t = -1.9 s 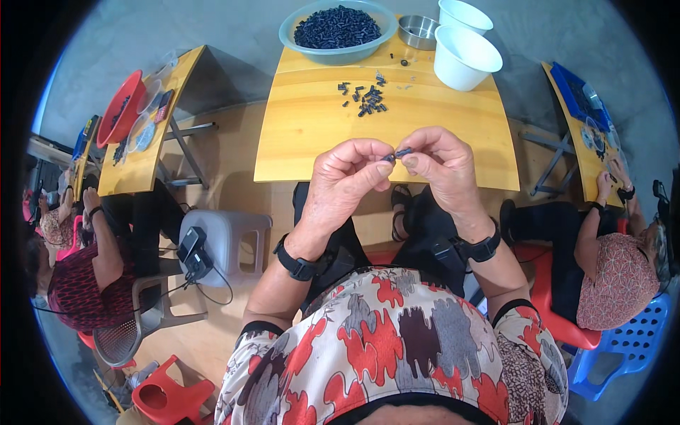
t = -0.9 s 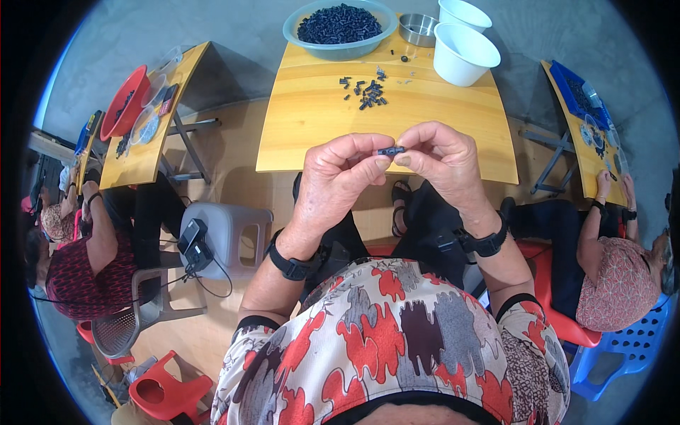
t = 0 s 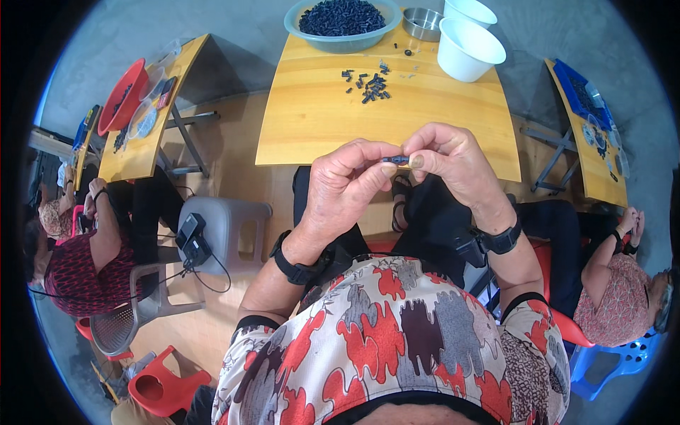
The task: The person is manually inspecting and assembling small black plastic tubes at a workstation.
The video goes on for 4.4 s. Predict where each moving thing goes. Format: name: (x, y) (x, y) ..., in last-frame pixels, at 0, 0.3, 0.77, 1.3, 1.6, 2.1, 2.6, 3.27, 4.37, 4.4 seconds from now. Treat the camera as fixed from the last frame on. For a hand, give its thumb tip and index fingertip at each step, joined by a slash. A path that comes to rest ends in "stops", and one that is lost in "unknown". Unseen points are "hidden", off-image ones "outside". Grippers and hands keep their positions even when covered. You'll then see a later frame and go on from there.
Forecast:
black plastic tube: (394, 160) (391, 155) (377, 150) (368, 132) (373, 130) (373, 123) (388, 138) (392, 146) (363, 154) (362, 154)
small black plastic insert: (406, 160) (402, 154) (401, 129) (396, 114) stops
left hand: (388, 170)/(394, 155) (386, 166)/(390, 149) (374, 158)/(377, 147) (368, 139)/(370, 132) (373, 136)/(375, 130) (373, 129)/(375, 121) (388, 147)/(391, 132) (390, 155)/(394, 142) (360, 162)/(364, 151) (359, 162)/(363, 151)
right hand: (411, 159)/(405, 155) (407, 158)/(403, 151) (404, 134)/(404, 128) (408, 104)/(409, 102) (414, 81)/(415, 80) (405, 91)/(401, 89) (406, 136)/(407, 95) (404, 149)/(403, 126) (406, 125)/(403, 117) (404, 125)/(400, 117)

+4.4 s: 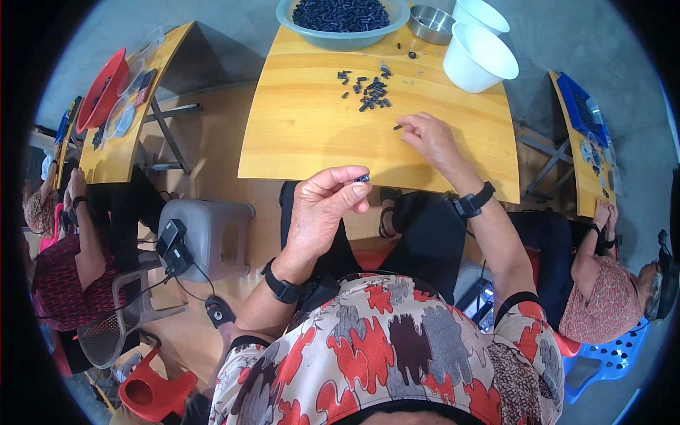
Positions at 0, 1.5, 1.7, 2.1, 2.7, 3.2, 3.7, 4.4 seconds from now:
black plastic tube: (362, 178) (385, 186) stops
small black plastic insert: (397, 127) hidden (400, 189) stops
left hand: (359, 189)/(363, 174) (380, 196)/(384, 182) (380, 198)/(385, 181) stops
right hand: (404, 137)/(400, 128) (403, 188)/(402, 181) (404, 188)/(403, 180) (407, 194)/(413, 184) (407, 192)/(408, 173) (412, 190)/(413, 181) (412, 188)/(412, 181) (412, 189)/(405, 181)

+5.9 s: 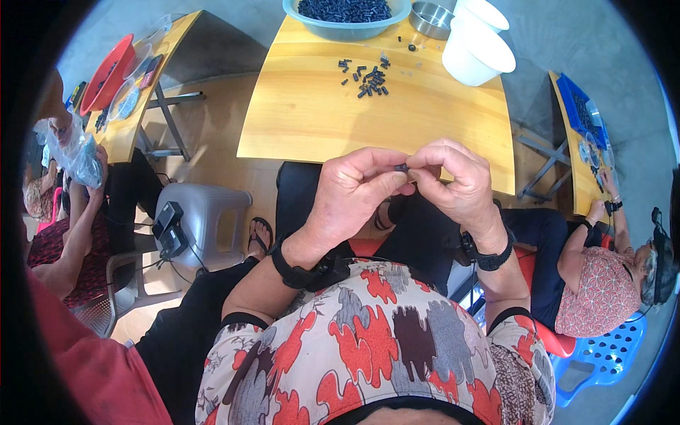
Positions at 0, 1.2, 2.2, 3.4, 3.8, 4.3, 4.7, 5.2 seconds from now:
black plastic tube: (401, 168) (402, 164) (401, 156) (411, 157) stops
left hand: (396, 175)/(405, 161) (397, 175)/(402, 158) (399, 168)/(402, 152) (406, 167)/(406, 140) (408, 167)/(404, 132) (408, 161)/(407, 133) (406, 161)/(415, 155) (406, 167)/(415, 165)
right hand: (414, 169)/(415, 163) (421, 167)/(416, 157) (411, 162)/(417, 152) (397, 166)/(416, 144) (395, 165)/(418, 145) (399, 161)/(419, 144) (408, 159)/(421, 136) (400, 165)/(416, 140)

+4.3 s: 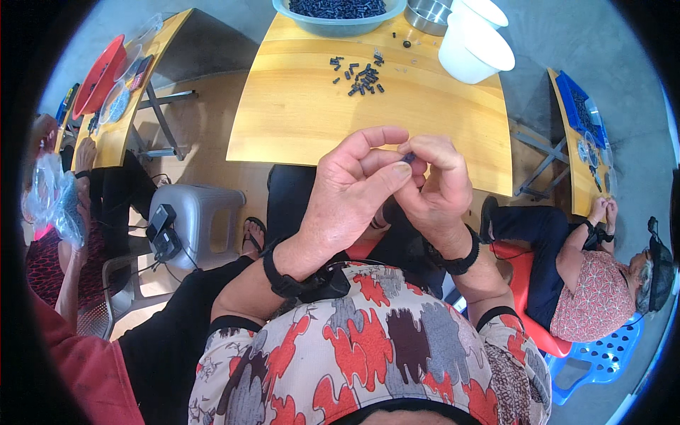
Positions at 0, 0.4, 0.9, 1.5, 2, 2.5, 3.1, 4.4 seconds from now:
black plastic tube: (408, 158) (407, 154) (407, 158) (406, 154) (401, 161) (405, 160) (384, 134) (518, 59)
left hand: (401, 168)/(399, 136) (399, 168)/(408, 160) (398, 173)/(408, 171) (392, 172)/(407, 155) (391, 177)/(406, 163) (398, 171)/(412, 166) (381, 149)/(393, 138) (372, 124)/(377, 135)
right hand: (391, 167)/(412, 149) (400, 164)/(415, 140) (393, 170)/(409, 146) (394, 166)/(409, 139) (385, 170)/(406, 145) (386, 166)/(412, 147) (371, 152)/(387, 119) (520, 66)/(519, 60)

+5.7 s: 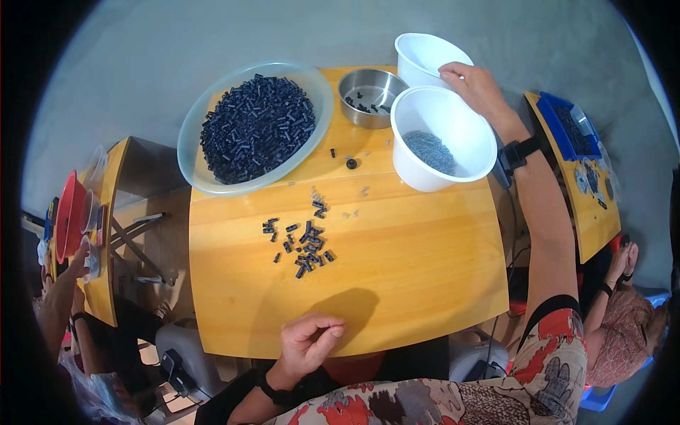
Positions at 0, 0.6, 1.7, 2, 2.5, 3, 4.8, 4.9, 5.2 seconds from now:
white plastic bowl of springs: (441, 138) (441, 138) (413, 162) (423, 161) (441, 131) (439, 102) (443, 94) stops
nearly empty white plastic bowl: (430, 62) (429, 60) (439, 59) (463, 60) (525, 76) (522, 175) (431, 172) stops
left hand: (337, 330)/(337, 326) (339, 329)/(340, 323) (391, 234)/(411, 214) (405, 235)/(424, 215) (431, 195)/(450, 168) (429, 157)/(451, 128) (305, 325)/(307, 308) (302, 324)/(303, 307) (298, 319)/(300, 302)
right hand: (448, 76)/(442, 70) (448, 84)/(443, 74) (454, 96)/(453, 92) (480, 101)/(479, 97) (536, 127)/(539, 121) (552, 230)/(553, 219) (355, 263)/(346, 248) (349, 258)/(340, 243) (333, 207)/(325, 192)

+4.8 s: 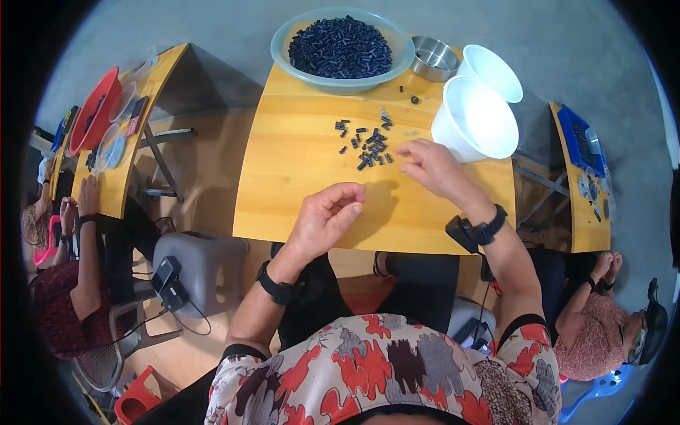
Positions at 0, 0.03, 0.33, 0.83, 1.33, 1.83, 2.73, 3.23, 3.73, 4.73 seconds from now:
small black plastic insert: hidden hidden hidden hidden (391, 153) (422, 154) stops
black plastic tube: hidden hidden hidden hidden hidden hidden hidden (368, 170) (367, 191) (365, 243)
left hand: (356, 209)/(360, 196) (354, 207)/(358, 194) (349, 206)/(353, 191) (349, 204)/(354, 191) (360, 201)/(365, 190) (368, 189)/(372, 179) (368, 197)/(370, 189) (364, 184)/(366, 176) (364, 180)/(368, 179) (360, 250)/(367, 239)
right hand: (406, 169)/(401, 156) (401, 165)/(396, 152) (392, 128)/(388, 115) (394, 144)/(389, 139) (399, 154)/(400, 153) (407, 154)/(404, 155) (391, 162)/(388, 157) (376, 176)/(377, 171) (397, 176)/(390, 168) (387, 247)/(381, 239)

